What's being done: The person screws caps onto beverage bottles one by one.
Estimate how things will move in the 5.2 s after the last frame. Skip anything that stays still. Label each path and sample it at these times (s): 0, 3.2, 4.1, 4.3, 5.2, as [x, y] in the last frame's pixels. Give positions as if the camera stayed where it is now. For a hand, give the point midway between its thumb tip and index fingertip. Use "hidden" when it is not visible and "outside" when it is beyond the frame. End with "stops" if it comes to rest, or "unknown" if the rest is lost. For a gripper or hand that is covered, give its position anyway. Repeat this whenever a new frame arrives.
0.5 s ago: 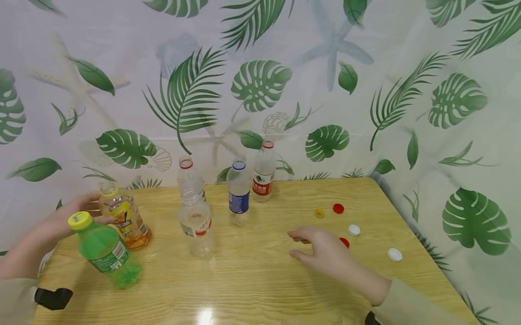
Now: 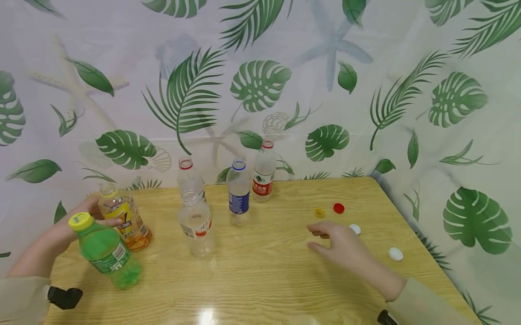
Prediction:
iced tea bottle with yellow label: hidden hidden [168, 217] [185, 233] [237, 270]
right hand: [311, 231] [331, 222] [330, 216] [328, 215] [323, 216]

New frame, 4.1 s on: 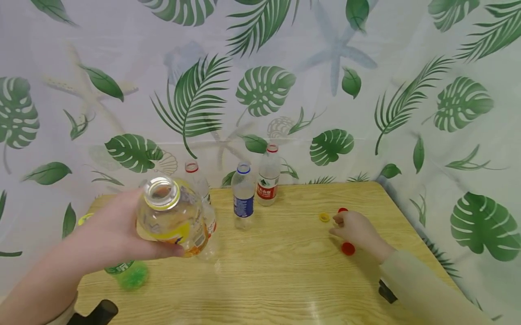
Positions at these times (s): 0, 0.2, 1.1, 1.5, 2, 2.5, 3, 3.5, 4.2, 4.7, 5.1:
iced tea bottle with yellow label: [175, 218] [191, 234] [242, 272] [244, 275] stops
amber-yellow bottle cap: [324, 218] [324, 218] [324, 218] [325, 217] [325, 217] [325, 217] [324, 216] [324, 215] [324, 216] [323, 216] [312, 212]
left hand: [202, 219] [218, 234] [261, 261] stops
right hand: [334, 221] [333, 219] [327, 220] [327, 221] [327, 219] [328, 220] [327, 219] [327, 217] [326, 216] [324, 215] [314, 209]

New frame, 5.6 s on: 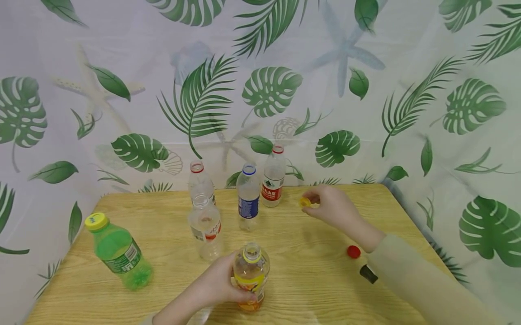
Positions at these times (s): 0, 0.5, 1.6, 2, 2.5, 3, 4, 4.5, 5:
amber-yellow bottle cap: [305, 203] [295, 204] [269, 241] [268, 243] [266, 244] [257, 245] [252, 252] [254, 250] [254, 246]
right hand: [308, 201] [299, 204] [277, 237] [276, 239] [275, 239] [266, 241] [263, 247] stops

